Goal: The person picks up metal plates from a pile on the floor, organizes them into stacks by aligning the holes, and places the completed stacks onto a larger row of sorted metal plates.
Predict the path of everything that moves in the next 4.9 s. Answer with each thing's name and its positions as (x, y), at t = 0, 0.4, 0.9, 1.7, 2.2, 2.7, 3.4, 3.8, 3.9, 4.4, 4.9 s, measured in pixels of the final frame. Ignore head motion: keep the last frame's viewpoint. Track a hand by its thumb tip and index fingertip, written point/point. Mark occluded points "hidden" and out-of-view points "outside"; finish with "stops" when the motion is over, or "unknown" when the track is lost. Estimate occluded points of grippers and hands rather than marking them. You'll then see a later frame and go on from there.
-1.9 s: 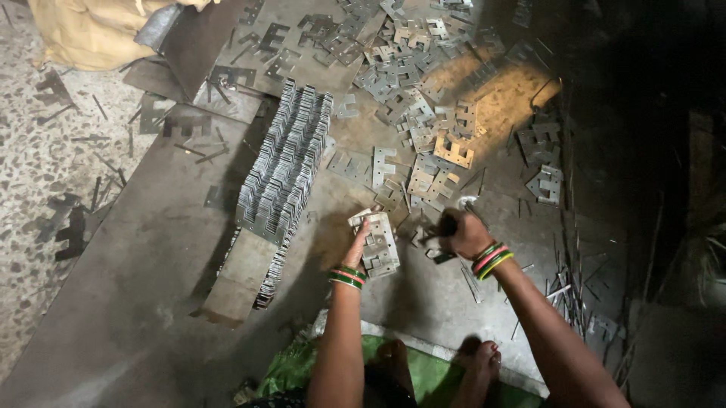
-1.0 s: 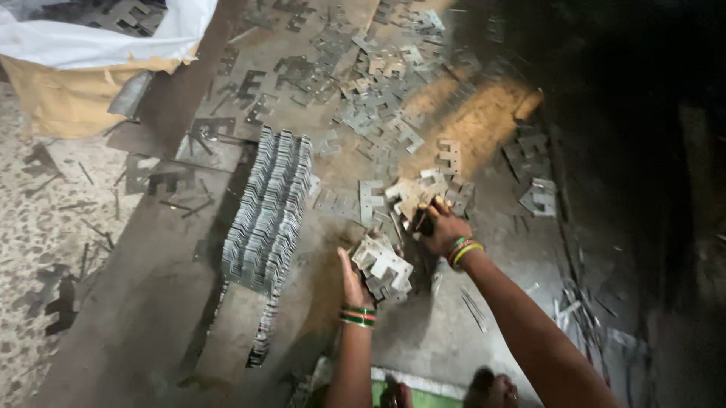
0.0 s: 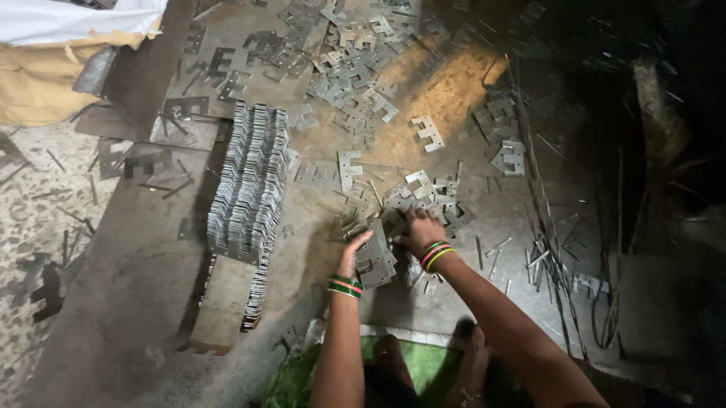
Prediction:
stack of E-shaped metal plates: (373, 255) (365, 250) (369, 249) (383, 248) (388, 244) (388, 247) (390, 245) (368, 238) (353, 242) (240, 291) (211, 288)
left hand: (362, 234)/(370, 230) (339, 224)/(360, 224) (341, 224)/(366, 225) (361, 225)/(380, 227) (366, 227)/(382, 224) (369, 234)/(378, 234) (373, 226)/(384, 223) (363, 220)/(375, 215) (354, 222)/(364, 218) (233, 308)/(238, 280) (210, 305)/(161, 240)
right hand: (401, 236)/(410, 211) (401, 227)/(400, 207) (414, 214)/(411, 203) (440, 228)/(430, 215) (449, 242)/(432, 219) (458, 232)/(455, 221) (448, 248)/(450, 236) (396, 236)/(391, 219) (382, 231)/(385, 206) (244, 304)/(248, 259) (248, 296)/(260, 251)

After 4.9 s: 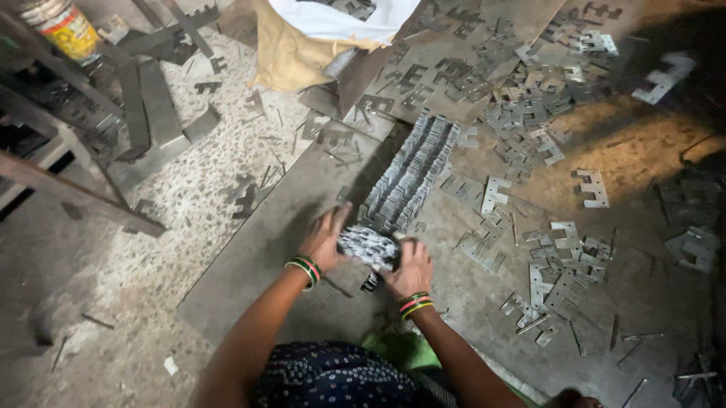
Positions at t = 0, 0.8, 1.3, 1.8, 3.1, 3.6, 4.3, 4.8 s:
stack of E-shaped metal plates: (369, 246) (379, 223) (375, 225) hidden hidden hidden hidden hidden
long thin metal rod: outside outside outside outside (666, 299) (684, 154) (685, 303) outside
left hand: (356, 261)/(345, 198) (363, 242)/(357, 190) (372, 249)/(366, 194) (389, 270)/(391, 220) (396, 271)/(403, 226) (396, 271)/(402, 227) (393, 277)/(400, 232) (410, 285)/(423, 242)
right hand: (383, 267)/(406, 236) (368, 251)/(416, 224) (599, 284)/(611, 282) (687, 315)/(698, 323) (705, 387)/(690, 371) (717, 275)/(709, 254) outside/(709, 357) (721, 392)/(717, 384)

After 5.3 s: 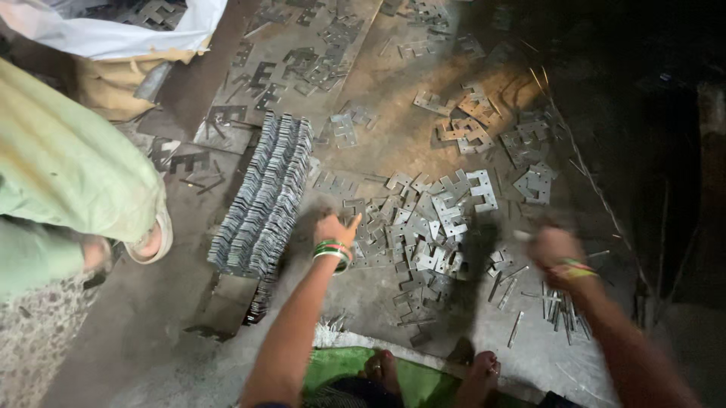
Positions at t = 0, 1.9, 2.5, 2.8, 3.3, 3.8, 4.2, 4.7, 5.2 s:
stack of E-shaped metal plates: hidden (358, 239) (335, 242) (370, 256) (366, 250) (369, 254) stops
left hand: (362, 223)/(336, 219) (353, 226)/(355, 227) (345, 238)/(340, 231) (339, 240)/(359, 231) (328, 239)/(360, 231) (335, 231)/(371, 231) (345, 231)/(380, 233) (336, 234)/(376, 233) (342, 232)/(378, 238)
right hand: (522, 245)/(534, 250) (377, 245)/(386, 225) (412, 196)/(418, 187) (426, 221)/(426, 204) (422, 228)/(420, 213) (433, 259)/(444, 240) (438, 244)/(436, 228) (449, 216)/(444, 200) (426, 225)/(424, 202)

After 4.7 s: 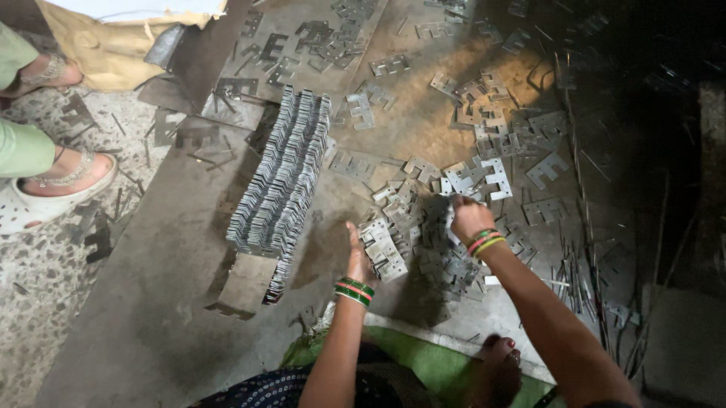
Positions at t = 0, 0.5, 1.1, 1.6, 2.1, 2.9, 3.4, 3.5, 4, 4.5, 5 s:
stack of E-shaped metal plates: (382, 249) (384, 251) (398, 252) (400, 251) (407, 242) (396, 253) (396, 251) (398, 250) (403, 252) (393, 249) (402, 264)
left hand: (347, 227)/(384, 228) (354, 226)/(389, 233) (376, 226)/(377, 228) (382, 224)/(386, 229) (375, 221)/(379, 228) (362, 223)/(376, 224) (374, 223)/(383, 229) (377, 224)/(389, 231) (372, 223)/(382, 221) (357, 225)/(365, 221) (385, 230)/(406, 239)
right hand: (458, 215)/(453, 199) (435, 223)/(433, 200) (416, 238)/(416, 216) (412, 240)/(416, 224) (417, 243)/(417, 230) (494, 248)/(505, 241) (493, 250)/(502, 238) (488, 239)/(489, 227) (475, 243)/(496, 227) (463, 256)/(450, 226) (469, 250)/(449, 240)

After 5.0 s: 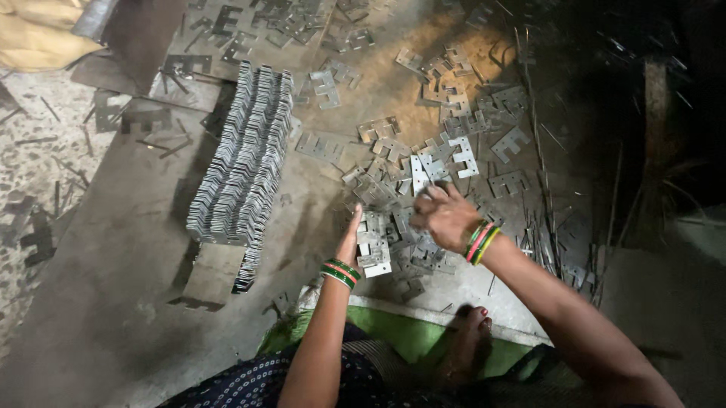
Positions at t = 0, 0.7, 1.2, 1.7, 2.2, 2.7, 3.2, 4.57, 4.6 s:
stack of E-shaped metal plates: (373, 243) (377, 239) (376, 239) (378, 241) (376, 236) (365, 243) (358, 242) stops
left hand: (355, 209)/(376, 217) (357, 208)/(370, 211) (353, 211)/(363, 210) (345, 213)/(369, 214) (340, 211)/(363, 212) (319, 215)/(329, 209) (326, 213)/(336, 210) (356, 230)/(366, 227) (356, 230)/(365, 226)
right hand: (439, 227)/(419, 217) (466, 211)/(464, 202) (478, 219)/(480, 206) (431, 184)/(441, 171) (429, 198)/(424, 180) (392, 231)/(384, 209) (421, 194)/(435, 178) (440, 181)/(462, 170) (442, 179)/(462, 170)

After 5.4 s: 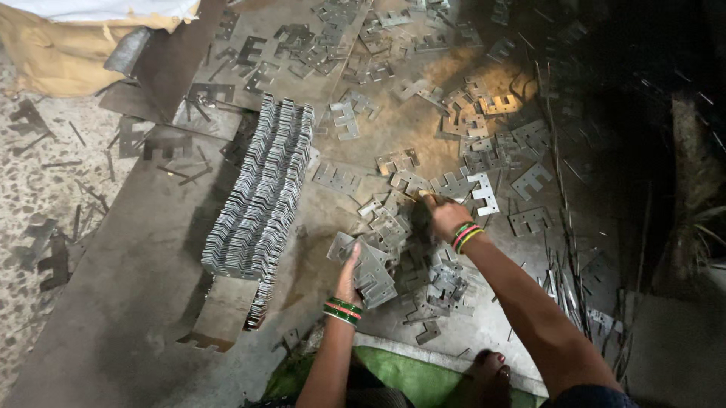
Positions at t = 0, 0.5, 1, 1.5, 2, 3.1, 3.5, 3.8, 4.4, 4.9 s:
left hand: (355, 250)/(364, 246) (361, 248)/(370, 244) (362, 249)/(369, 246) (358, 247)/(367, 245) (346, 244)/(363, 240) (330, 246)/(342, 242) (323, 244)/(350, 241) (327, 244)/(347, 244) (339, 241)/(351, 237) (335, 242)/(346, 236)
right hand: (435, 225)/(427, 195) (441, 234)/(432, 215) (419, 214)/(421, 202) (398, 226)/(407, 209) (422, 229)/(424, 215) (385, 217)/(396, 197) (399, 234)/(398, 219) (433, 230)/(439, 219) (430, 228)/(434, 216) (431, 224)/(440, 208)

